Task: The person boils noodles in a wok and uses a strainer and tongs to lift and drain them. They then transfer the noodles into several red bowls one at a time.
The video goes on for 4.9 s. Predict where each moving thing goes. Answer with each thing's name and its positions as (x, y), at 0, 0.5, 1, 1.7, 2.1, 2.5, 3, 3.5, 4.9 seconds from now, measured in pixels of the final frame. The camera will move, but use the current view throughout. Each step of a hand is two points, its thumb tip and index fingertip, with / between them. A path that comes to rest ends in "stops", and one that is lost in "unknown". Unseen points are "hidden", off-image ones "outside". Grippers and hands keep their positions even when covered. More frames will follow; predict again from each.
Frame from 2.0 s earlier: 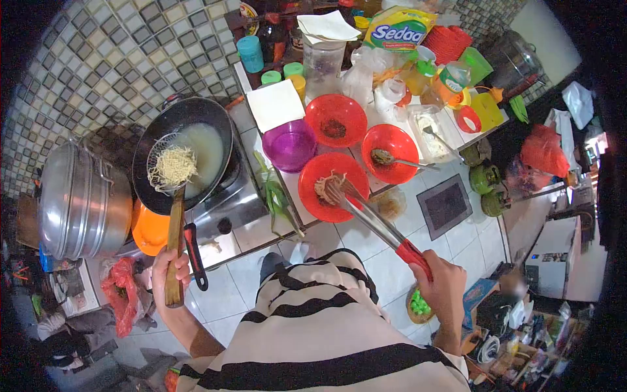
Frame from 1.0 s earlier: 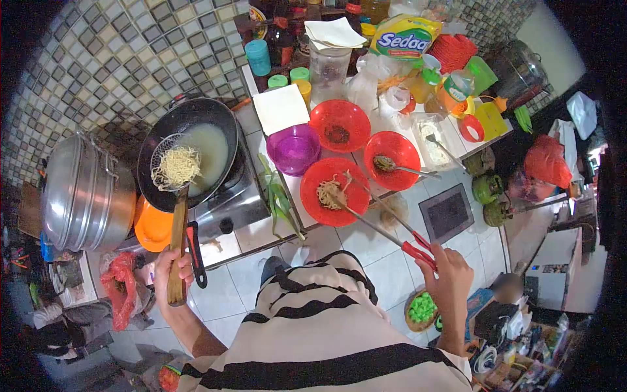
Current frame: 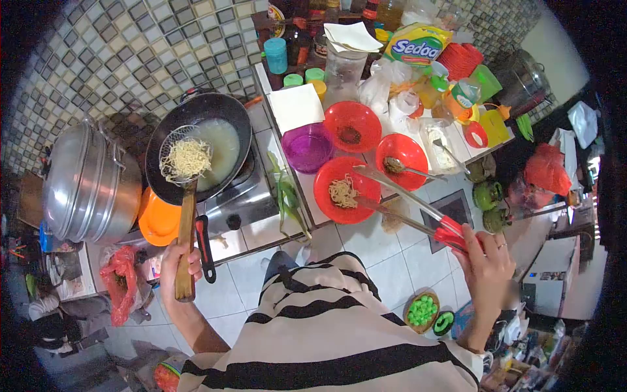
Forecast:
wire strainer with wooden handle: (189, 198) (191, 194) (175, 180) (172, 173) (171, 171) (173, 173) (177, 176) (184, 169) (189, 173)
metal tongs with red handle: (408, 208) (312, 158) (218, 166) (201, 168) (207, 156) (205, 145) (200, 118) (297, 115) (381, 237)
batch of boiled noodles: (187, 159) (188, 155) (169, 138) (168, 136) (166, 137) (169, 140) (178, 140) (187, 132) (193, 139)
clump of boiled noodles: hidden hidden hidden hidden hidden (196, 124) (189, 98) (264, 88) (340, 188)
left hand: (184, 243)/(190, 238) (195, 247)/(196, 240) (185, 241)/(186, 234) (177, 229)/(181, 223) (169, 224)/(175, 219) (168, 218)/(175, 213) stops
right hand: (460, 253)/(471, 227) (372, 208)/(376, 202) (245, 190)/(262, 190) (226, 189)/(230, 204) (232, 176)/(235, 194) (234, 166)/(238, 184) (235, 141)/(235, 159) (360, 180)/(352, 201) (412, 281)/(426, 284)

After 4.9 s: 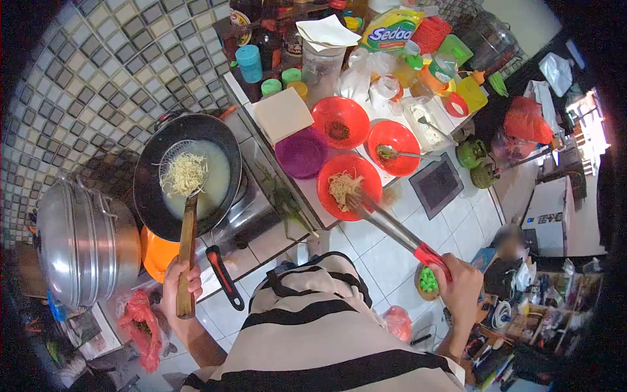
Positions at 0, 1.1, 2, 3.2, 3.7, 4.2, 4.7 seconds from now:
wire strainer with wooden handle: (190, 211) (186, 213) (186, 213) (180, 221) (174, 219) (174, 213) (173, 212)
metal tongs with red handle: (397, 230) (392, 222) (400, 208) (252, 180) (204, 202) (198, 197) (198, 196)
batch of boiled noodles: (185, 173) (180, 176) (179, 177) (169, 180) (158, 177) (159, 170) (155, 170)
left hand: (183, 261)/(187, 254) (179, 262)/(185, 254) (179, 261)/(186, 253) (191, 275)/(192, 269) (203, 278)/(201, 268) (210, 276)/(205, 271) (200, 277)/(200, 269)
right hand: (434, 264)/(446, 264) (427, 253)/(440, 252) (435, 242)/(447, 241) (309, 219)/(311, 238) (228, 231)/(247, 229) (224, 224)/(231, 235) (228, 217)/(234, 228)

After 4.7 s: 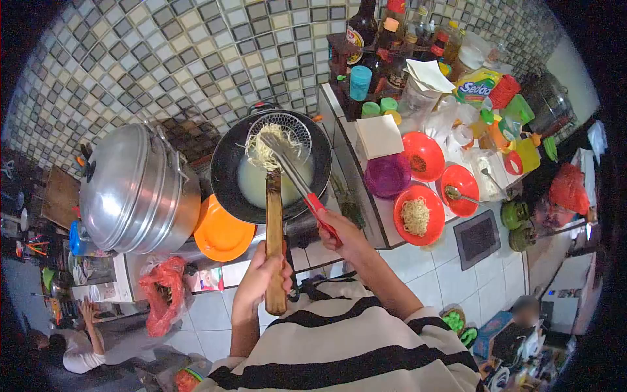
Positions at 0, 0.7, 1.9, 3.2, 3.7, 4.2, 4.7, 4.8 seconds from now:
wire strainer with wooden handle: (274, 190) (282, 195) (288, 199) (291, 201) (291, 201) (286, 200) (283, 199) (281, 200)
metal tongs with red handle: (299, 183) (313, 168) (422, 139) (449, 193) (452, 185) (457, 186) (469, 186) (471, 184)
batch of boiled noodles: (268, 146) (276, 160) (290, 163) (293, 167) (293, 167) (287, 165) stops
clump of boiled noodles: hidden (271, 130) (365, 81) (422, 161) stops
left hand: (282, 257)/(282, 250) (275, 249)/(278, 244) (275, 246)/(281, 242) (278, 251)/(282, 245) (277, 251)/(281, 242) (274, 254)/(277, 244) stops
right hand: (322, 210)/(323, 222) (345, 203)/(345, 216) (460, 202)/(446, 207) (463, 231)/(472, 229) (466, 217)/(476, 217) (473, 225)/(484, 224) (499, 210)/(506, 198) (504, 205)/(508, 193)

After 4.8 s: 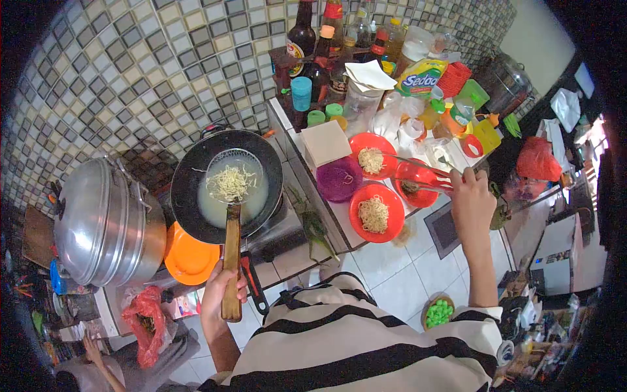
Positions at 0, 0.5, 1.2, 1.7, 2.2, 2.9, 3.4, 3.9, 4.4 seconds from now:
wire strainer with wooden handle: (233, 218) (229, 217) (224, 217) (225, 220) (225, 219) (225, 218) (222, 215) stops
metal tongs with red handle: (419, 174) (417, 155) (438, 146) (413, 161) (411, 170) (410, 159) (271, 187) (257, 188) (251, 197)
batch of boiled noodles: (231, 183) (228, 182) (222, 182) (223, 184) (223, 184) (223, 182) (214, 181) (207, 179) (213, 185)
right hand: (458, 188)/(460, 175) (458, 165)/(457, 152) (488, 173)/(493, 147) (447, 186)/(459, 187) (438, 191)/(448, 194) (445, 191)/(452, 195) (313, 207)/(323, 202) (292, 213)/(299, 216) (289, 223)/(301, 226)

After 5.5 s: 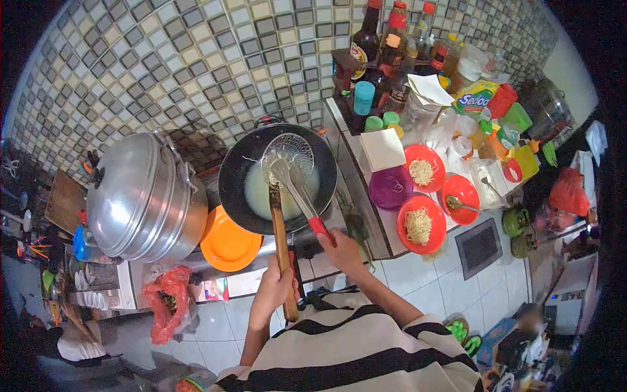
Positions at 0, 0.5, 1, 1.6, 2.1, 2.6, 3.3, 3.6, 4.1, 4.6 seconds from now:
wire strainer with wooden handle: (275, 206) (280, 204) (292, 202) (302, 204) (297, 196) (298, 197) (279, 205) (274, 198) (244, 199) (281, 214)
metal tongs with red handle: (302, 199) (304, 203) (317, 195) (376, 180) (479, 235) (470, 240) (480, 232) (458, 208) (357, 199) (364, 197)
batch of boiled noodles: (275, 172) (281, 168) (282, 157) (328, 128) (469, 189) (458, 205) stops
left hand: (292, 270)/(290, 264) (296, 270)/(291, 265) (293, 267)/(293, 260) (288, 265)/(291, 255) (280, 253)/(284, 248) (282, 256)/(285, 250) (273, 263)/(273, 258) (276, 266)/(274, 260) (253, 250)/(250, 248) (284, 267)/(283, 262)
right hand: (321, 236)/(330, 238) (322, 230)/(322, 239) (345, 223)/(339, 236) (408, 227)/(399, 236) (481, 277)/(474, 286) (468, 278)/(471, 285) (479, 273)/(481, 283) (464, 259)/(454, 266) (392, 243)/(389, 255) (398, 237)/(390, 250)

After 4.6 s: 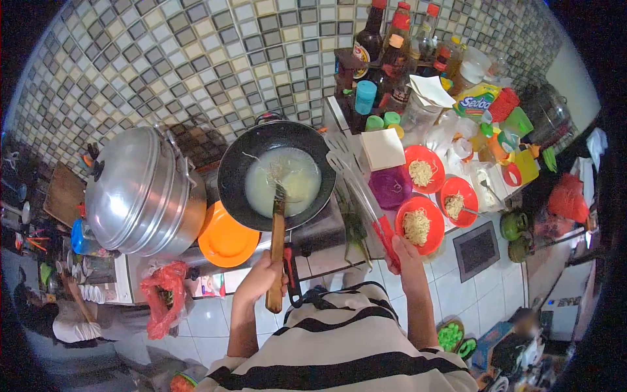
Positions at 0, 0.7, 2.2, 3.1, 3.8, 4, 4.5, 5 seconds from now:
wire strainer with wooden handle: (279, 211) (297, 212) (248, 198) (242, 194) (321, 195) (416, 200) (468, 210) (464, 214)
metal tongs with red handle: (362, 196) (352, 194) (339, 199) (345, 203) (440, 199) (491, 206) (502, 225) (496, 223)
left hand: (281, 264)/(280, 259) (268, 243)/(284, 238) (256, 255)/(255, 252) (254, 255)/(253, 254) (325, 294)/(322, 283) (411, 299)/(406, 291) (455, 294)/(450, 290) (454, 292)/(449, 283)
right hand: (396, 237)/(388, 249) (389, 235)/(379, 248) (375, 235)/(371, 249) (377, 242)/(372, 257) (470, 243)/(459, 254) (512, 249)/(505, 253) (514, 258)/(519, 251) (506, 253)/(513, 244)

